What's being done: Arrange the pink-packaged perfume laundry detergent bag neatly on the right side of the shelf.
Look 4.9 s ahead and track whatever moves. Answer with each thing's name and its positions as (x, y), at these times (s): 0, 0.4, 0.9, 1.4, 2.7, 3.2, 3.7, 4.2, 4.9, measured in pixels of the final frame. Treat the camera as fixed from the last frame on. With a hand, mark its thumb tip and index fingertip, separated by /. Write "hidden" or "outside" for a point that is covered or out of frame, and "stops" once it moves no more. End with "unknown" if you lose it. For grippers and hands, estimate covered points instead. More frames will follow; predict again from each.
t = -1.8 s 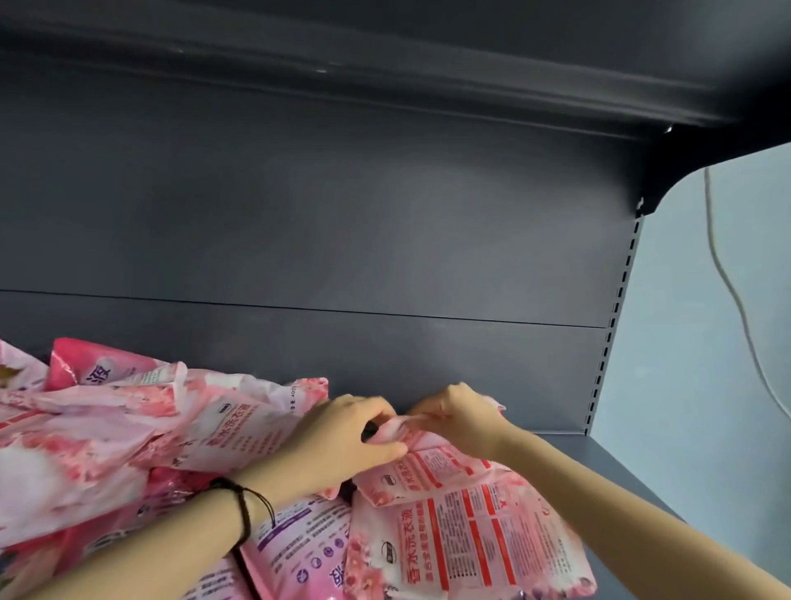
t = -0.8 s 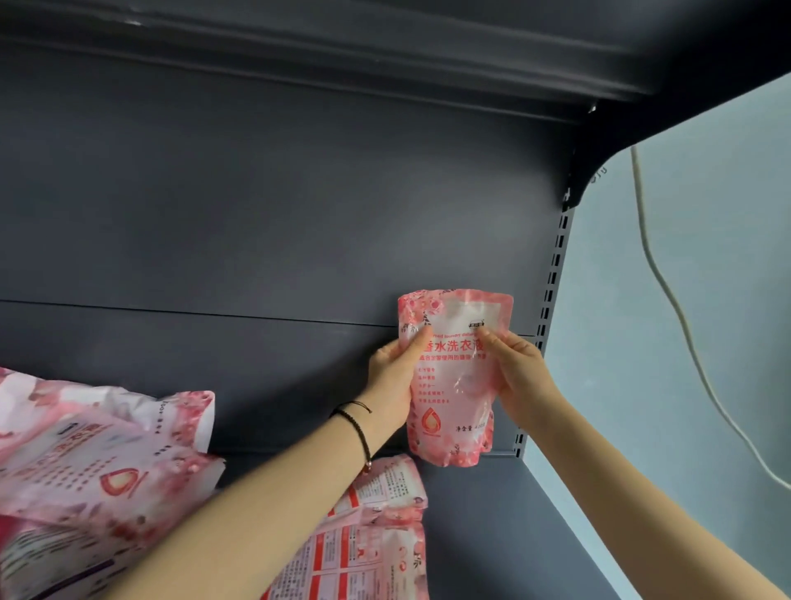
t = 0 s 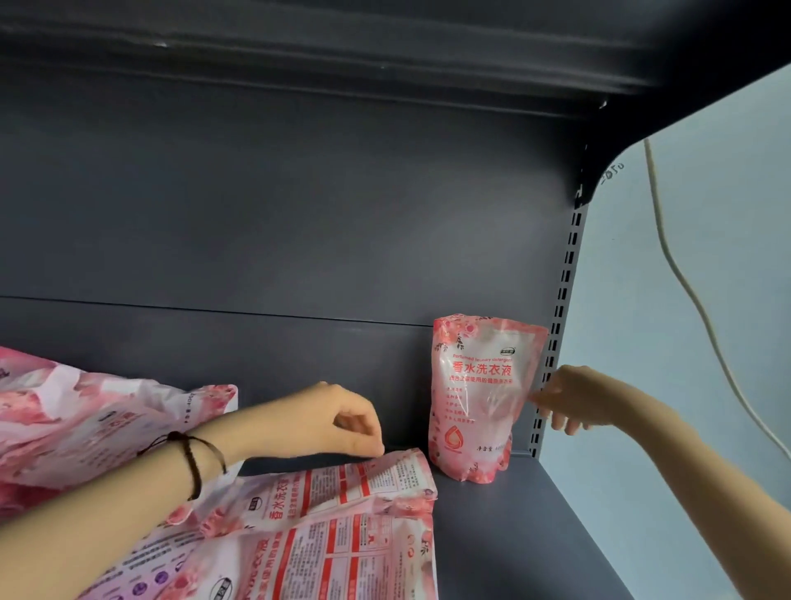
light pink perfume detergent pouch: (328, 490) (327, 494) (300, 474) (375, 401) (487, 419) (470, 362) stops
light pink perfume detergent pouch: (321, 560) (321, 560) (321, 560) (321, 560) (321, 560) (321, 560) (274, 557) (379, 461) (512, 459)
left hand: (389, 450)/(382, 449) (274, 525)/(279, 516) (288, 440)/(281, 444) (330, 376)/(338, 368) (462, 439)/(464, 411) outside/(278, 544) (196, 537)/(189, 558) (310, 424)/(267, 347) (482, 409)/(485, 390)
right hand: (531, 395)/(546, 422) (355, 473)/(369, 468) (301, 438)/(320, 448) (413, 351)/(399, 371) (507, 415)/(506, 414) (407, 517)/(440, 497) outside/(250, 570) (379, 406)/(411, 457) (563, 391)/(539, 396)

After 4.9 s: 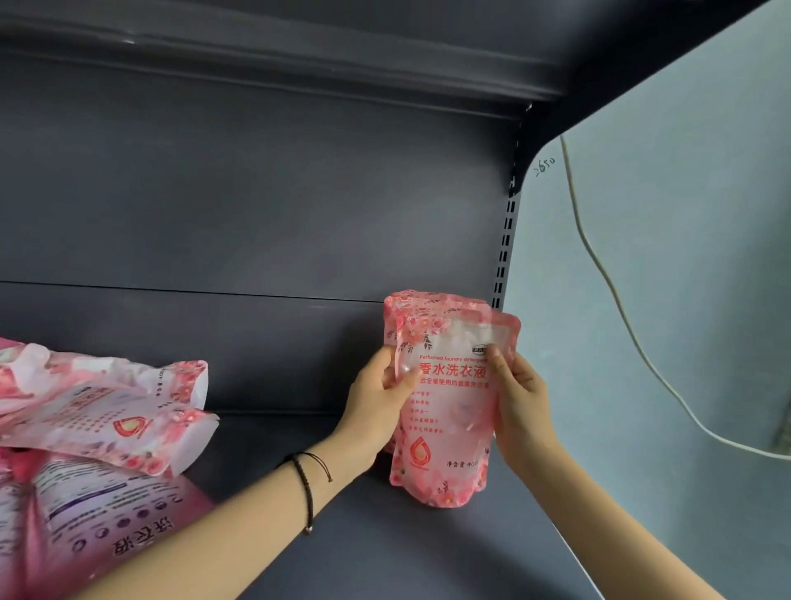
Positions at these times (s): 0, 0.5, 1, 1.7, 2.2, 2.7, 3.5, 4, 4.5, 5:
light pink perfume detergent pouch: (103, 424) (103, 424) (103, 424) (114, 422) (159, 436) (166, 417) (222, 392) (412, 415) (469, 440) (453, 430)
left hand: (421, 365)/(424, 350) (318, 453)/(275, 459) outside (35, 428)/(57, 413) (33, 408)/(43, 418) (9, 386)/(25, 347) (101, 336)/(144, 346) (339, 354)/(364, 362) (452, 431)/(444, 415) (441, 512)/(425, 460)
right hand: (486, 346)/(467, 352) (478, 462)/(524, 480) (207, 476)/(255, 439) (117, 374)/(151, 386) (66, 380)/(101, 417) (131, 357)/(140, 364) (226, 299)/(226, 319) (444, 327)/(424, 356) (530, 408)/(505, 408) (461, 507)/(471, 482)

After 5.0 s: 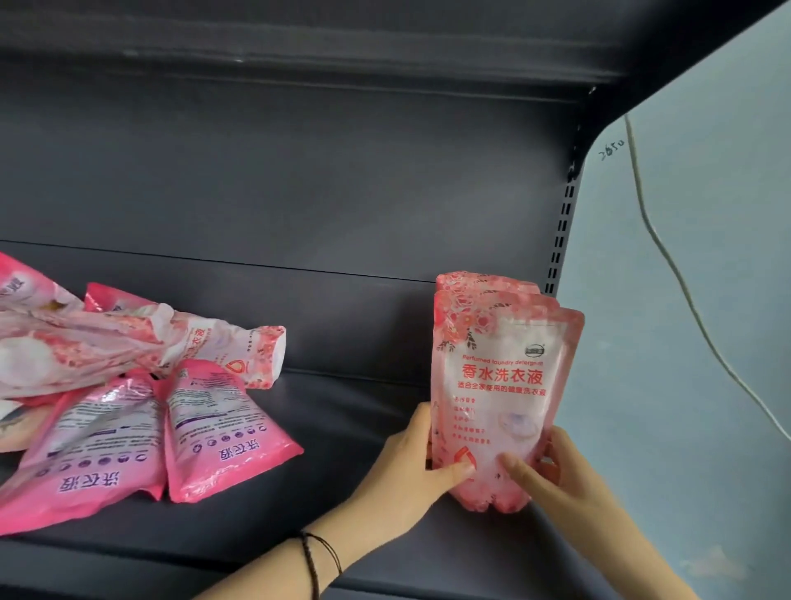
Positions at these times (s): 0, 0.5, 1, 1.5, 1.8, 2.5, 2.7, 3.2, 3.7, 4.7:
light pink perfume detergent pouch: (498, 402) (527, 389) stops
light pink perfume detergent pouch: (105, 324) (105, 324) (116, 325) (126, 325) (124, 327) (131, 265) (127, 252) (174, 257) (355, 357) (506, 451)
left hand: (478, 462)/(467, 418) (276, 425)/(242, 408) (73, 332)/(43, 342) (93, 319)/(92, 309) (87, 312)/(80, 311) (59, 242)/(42, 245) (67, 229)/(98, 233) (120, 205)/(144, 217) (294, 294)/(322, 307) (501, 564)/(422, 414)
right hand: (497, 462)/(510, 446) (388, 478)/(440, 473) (131, 373)/(203, 366) (116, 305)/(157, 311) (99, 310)/(132, 307) (142, 259)/(136, 273) (145, 254)/(135, 264) (204, 237)/(188, 239) (401, 322)/(386, 341) (472, 532)/(557, 428)

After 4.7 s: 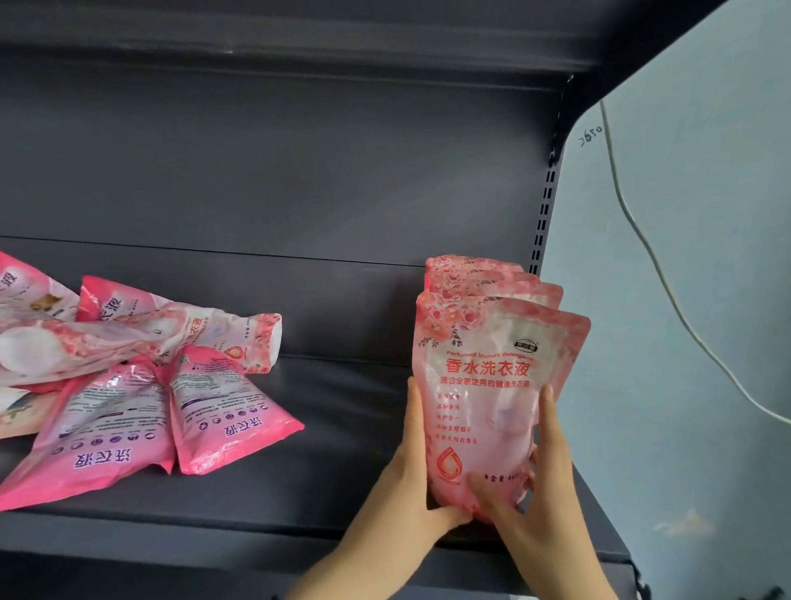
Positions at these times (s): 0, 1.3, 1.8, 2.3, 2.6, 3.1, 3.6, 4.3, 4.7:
light pink perfume detergent pouch: (488, 408) (504, 394) stops
light pink perfume detergent pouch: (62, 346) (62, 346) (62, 346) (62, 346) (93, 342) (80, 301) (135, 256) (325, 307) (327, 311)
left hand: (487, 511)/(412, 381) (158, 407)/(148, 382) (59, 328)/(47, 321) (91, 285)/(85, 297) (101, 299)/(105, 301) (80, 259)/(101, 272) (135, 210)/(151, 217) (315, 278)/(323, 283) (309, 286)/(314, 297)
right hand: (461, 486)/(534, 389) (261, 435)/(299, 391) (113, 368)/(179, 343) (141, 304)/(159, 339) (157, 332)/(154, 338) (138, 263)/(130, 265) (203, 218)/(185, 228) (359, 279)/(344, 283) (360, 280)/(365, 302)

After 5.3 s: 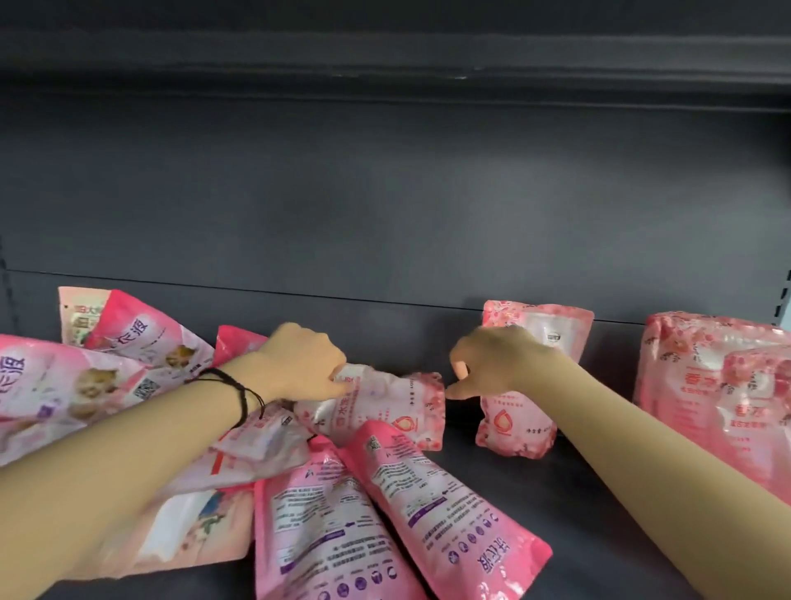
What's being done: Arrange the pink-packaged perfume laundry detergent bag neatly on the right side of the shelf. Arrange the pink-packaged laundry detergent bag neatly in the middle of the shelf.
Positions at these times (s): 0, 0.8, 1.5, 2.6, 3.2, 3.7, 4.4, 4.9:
light pink perfume detergent pouch: (377, 406) (361, 397) (335, 356) (540, 406) (538, 400) (520, 340) stops
hot pink detergent pouch with purple lettering: (445, 513) (445, 513) (445, 513) (445, 513) (445, 513) (445, 513) (438, 497) (424, 412)
left hand: (354, 377)/(329, 370) (323, 370)/(308, 370) (322, 291)/(317, 289) (490, 364)/(517, 371) (527, 468)/(501, 406) (488, 477)/(481, 442) outside (404, 341)/(409, 361)
right hand: (447, 389)/(464, 377) (342, 344)/(345, 348) (356, 304)/(350, 319) (605, 347)/(569, 354) (554, 465)/(574, 404) (573, 485)/(586, 475) (507, 567)/(505, 548) (520, 457)/(516, 404)

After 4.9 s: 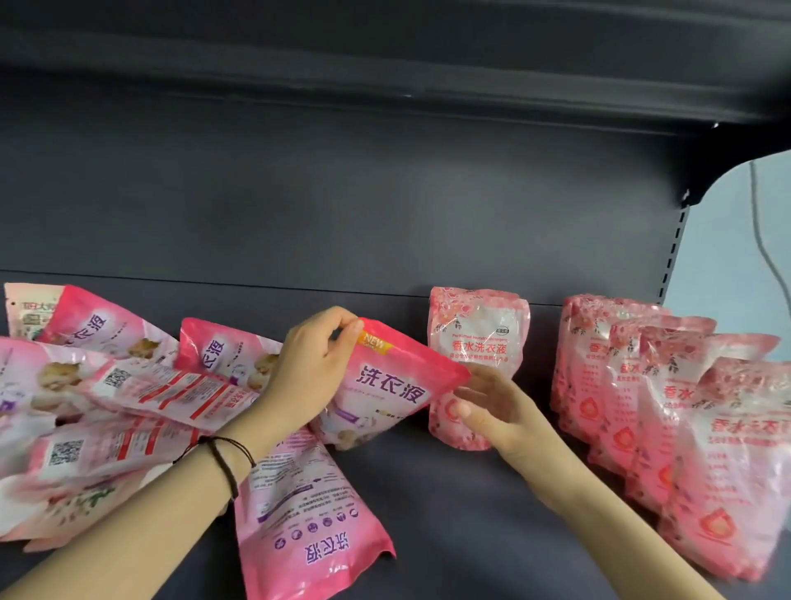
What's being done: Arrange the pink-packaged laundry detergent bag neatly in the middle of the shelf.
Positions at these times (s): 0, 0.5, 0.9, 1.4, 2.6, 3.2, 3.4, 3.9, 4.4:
hot pink detergent pouch with purple lettering: (377, 384) (363, 385) (470, 386) (492, 399) (488, 387) stops
hot pink detergent pouch with purple lettering: (303, 520) (303, 520) (303, 520) (303, 520) (303, 520) (278, 514) (282, 489) (300, 441) (314, 439)
left hand: (357, 322)/(362, 339) (341, 353)/(346, 367) (448, 328)/(451, 330) (483, 440)/(467, 389) (239, 567)/(221, 525) (278, 575)/(306, 565) (275, 471)/(290, 466) (268, 349)/(281, 383) (293, 480)/(302, 434)
right hand: (450, 408)/(450, 370) (397, 360)/(390, 364) (502, 328)/(493, 329) (497, 428)/(521, 383) (414, 506)/(426, 474) (315, 452)/(326, 474) (416, 379)/(380, 403) (359, 375)/(339, 371) (370, 421)/(344, 428)

